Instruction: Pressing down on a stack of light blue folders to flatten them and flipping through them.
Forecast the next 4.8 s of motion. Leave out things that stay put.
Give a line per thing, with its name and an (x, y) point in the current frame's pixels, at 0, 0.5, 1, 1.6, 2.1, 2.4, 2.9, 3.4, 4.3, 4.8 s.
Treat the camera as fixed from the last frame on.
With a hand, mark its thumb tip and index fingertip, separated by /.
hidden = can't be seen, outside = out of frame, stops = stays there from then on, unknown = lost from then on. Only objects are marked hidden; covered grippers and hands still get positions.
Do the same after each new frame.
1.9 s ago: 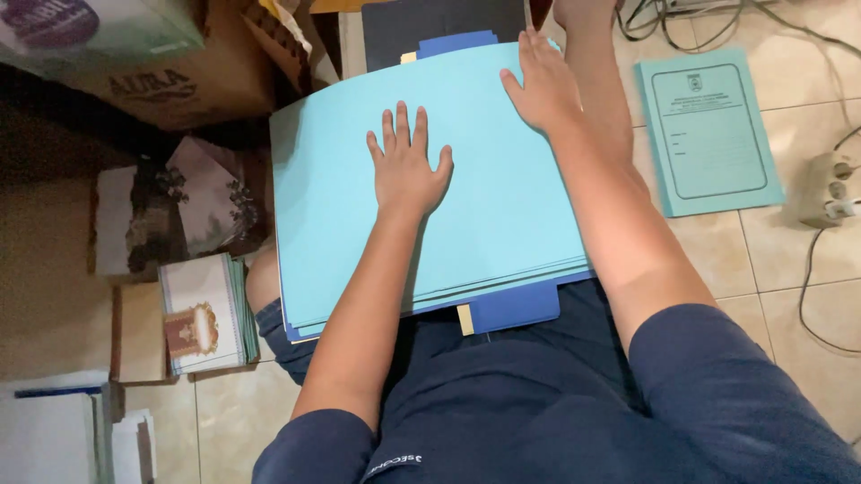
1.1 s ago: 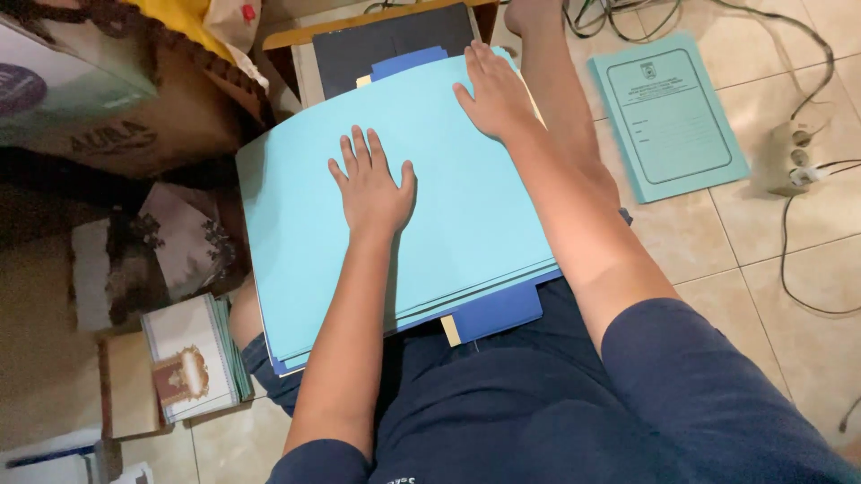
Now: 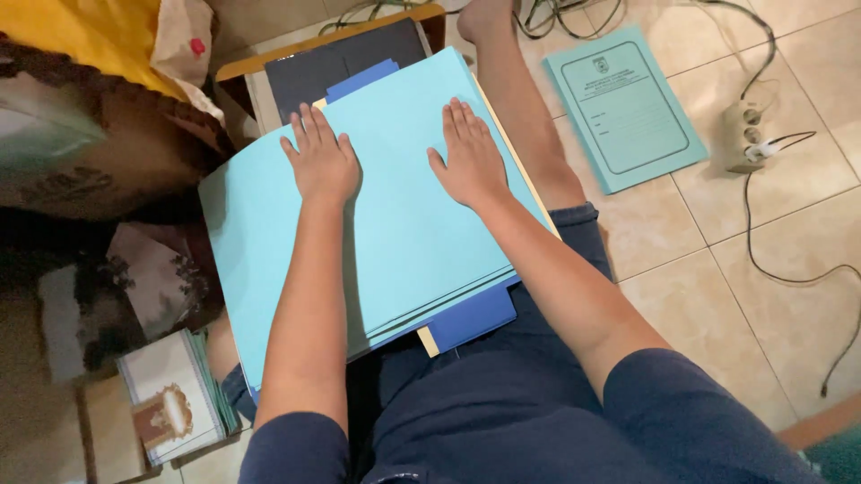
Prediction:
left hand: (343, 137)/(317, 114) (359, 192)/(344, 166) (348, 190)/(337, 163) (348, 192)/(334, 165) (352, 173)/(329, 150) (338, 133)/(320, 116) (356, 182)/(340, 156) stops
right hand: (430, 150)/(447, 110) (419, 180)/(430, 138) (391, 144)/(400, 103) (383, 178)/(391, 130) (436, 175)/(455, 135) (452, 205)/(467, 160) (422, 160)/(444, 117) (438, 177)/(457, 136) (448, 188)/(463, 147) (400, 98)/(416, 63)

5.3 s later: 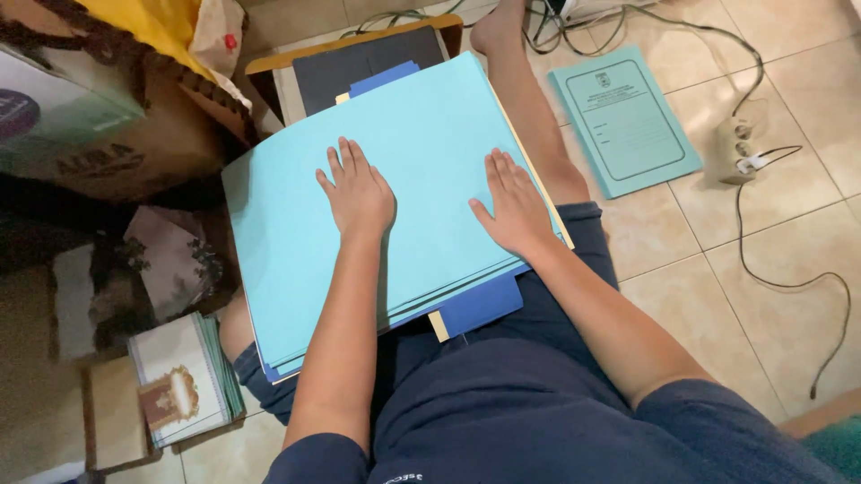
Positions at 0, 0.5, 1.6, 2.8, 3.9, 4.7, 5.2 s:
left hand: (370, 169)/(354, 146) (367, 171)/(347, 146) (367, 168)/(349, 148) (413, 205)/(392, 178) (367, 130)/(340, 111) (360, 167)/(348, 138) (372, 161)/(345, 137)
right hand: (472, 201)/(490, 159) (429, 105)/(443, 66) (467, 183)/(480, 144) (441, 148)/(461, 114) (443, 147)/(463, 111) (401, 197)/(396, 148) (446, 149)/(462, 110)

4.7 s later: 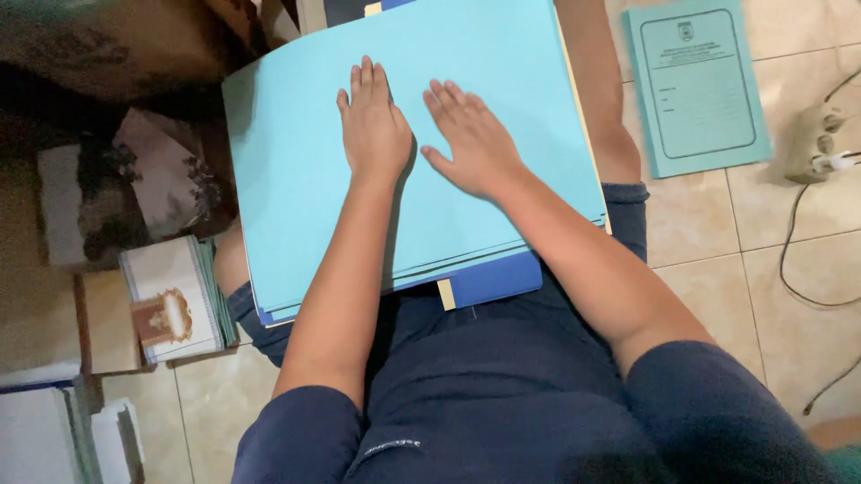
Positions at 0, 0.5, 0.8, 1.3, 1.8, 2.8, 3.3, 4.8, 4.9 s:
light blue folder with printed cover: (697, 86) (697, 86) (697, 86) (697, 86) (697, 86) (697, 86) (711, 105) (697, 111) (696, 109)
left hand: (386, 107)/(377, 70) (399, 101)/(373, 68) (437, 148)/(416, 105) (429, 126)/(407, 88) (403, 56)/(377, 19) (413, 96)/(396, 57) (418, 90)/(402, 49) (416, 98)/(403, 59) (417, 100)/(402, 59)
right hand: (427, 149)/(429, 91) (484, 100)/(511, 56) (484, 102)/(513, 55) (485, 103)/(514, 56) (494, 121)/(526, 70) (582, 66)/(586, 68) (661, 152)/(686, 141) (654, 175)/(664, 162) (664, 169)/(664, 158)

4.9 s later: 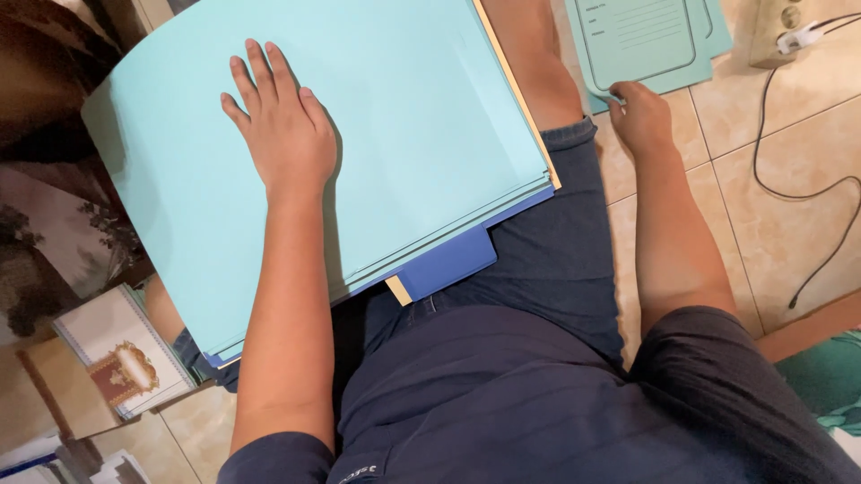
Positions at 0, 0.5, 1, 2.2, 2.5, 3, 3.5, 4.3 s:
light blue folder with printed cover: (638, 32) (603, 41) (317, 171) (276, 188) (282, 186) (273, 195) (257, 184) (237, 214)
left hand: (302, 94)/(267, 47) (301, 95)/(267, 57) (319, 113)/(292, 71) (308, 145)/(278, 108) (313, 143)/(280, 106) (314, 145)/(282, 106) (284, 150)/(272, 101) (272, 86)/(247, 50)
right hand: (615, 104)/(613, 91) (663, 13)/outside (439, 233)/(422, 194) (485, 169)/(492, 117) (474, 171)/(488, 119) (458, 173)/(465, 130) (343, 155)/(327, 119) (331, 174)/(300, 147)

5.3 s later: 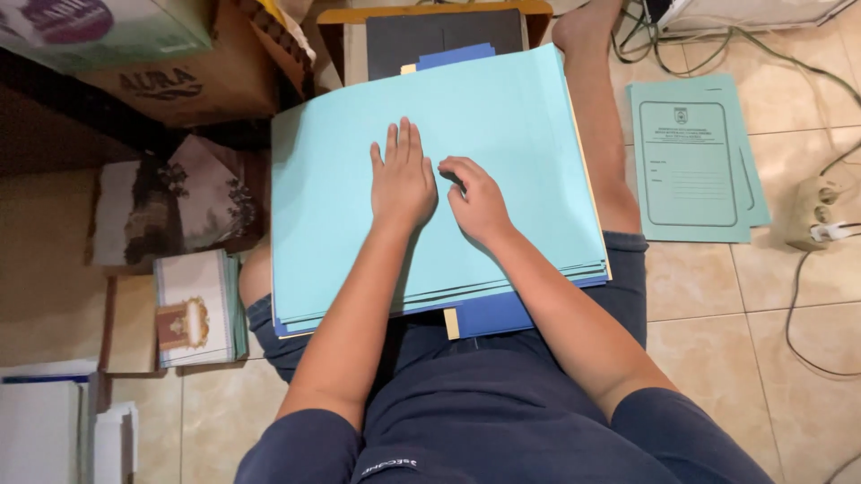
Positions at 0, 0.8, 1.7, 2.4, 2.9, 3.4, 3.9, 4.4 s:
light blue folder with printed cover: (457, 181) (444, 183) (446, 182) (445, 183) (440, 184) stops
left hand: (425, 160)/(412, 129) (421, 158)/(412, 130) (421, 158)/(413, 130) (424, 160)/(415, 131) (440, 165)/(422, 132) (457, 169)/(424, 132) (443, 166)/(417, 131) (443, 167)/(419, 134)
right hand: (457, 188)/(437, 169) (558, 242)/(559, 201) (543, 216)/(578, 187) (553, 217)/(566, 185) (534, 202)/(561, 182) (521, 208)/(537, 167) (498, 99)/(518, 63) (515, 186)/(533, 147)

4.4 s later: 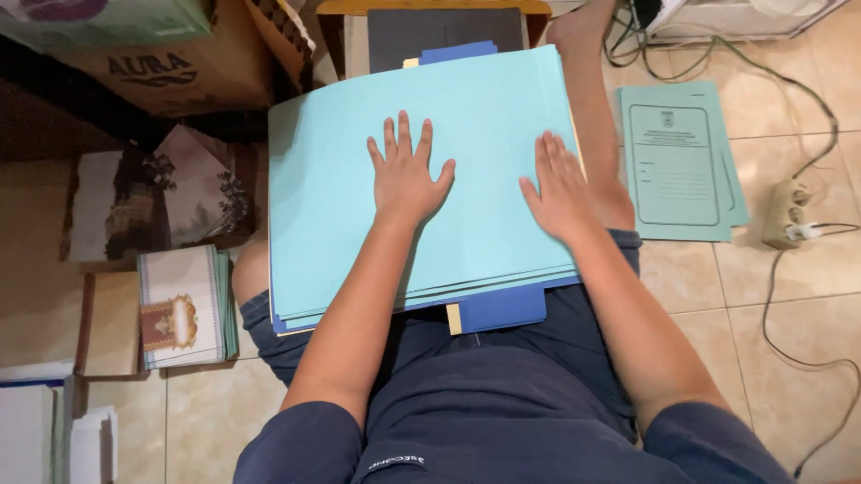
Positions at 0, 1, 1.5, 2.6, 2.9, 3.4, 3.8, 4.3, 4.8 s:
left hand: (452, 160)/(427, 126) (446, 161)/(423, 126) (439, 158)/(409, 123) (444, 158)/(426, 126) (447, 163)/(428, 127) (455, 244)/(438, 205) (416, 105)/(392, 75) (451, 225)/(431, 184) (425, 95)/(405, 62)
right hand: (522, 181)/(540, 142) (515, 139)/(531, 103) (530, 184)/(544, 145) (519, 199)/(541, 158) (502, 92)/(529, 58) (501, 116)/(538, 89) (504, 113)/(542, 82) (503, 114)/(541, 86) (504, 114)/(532, 87)

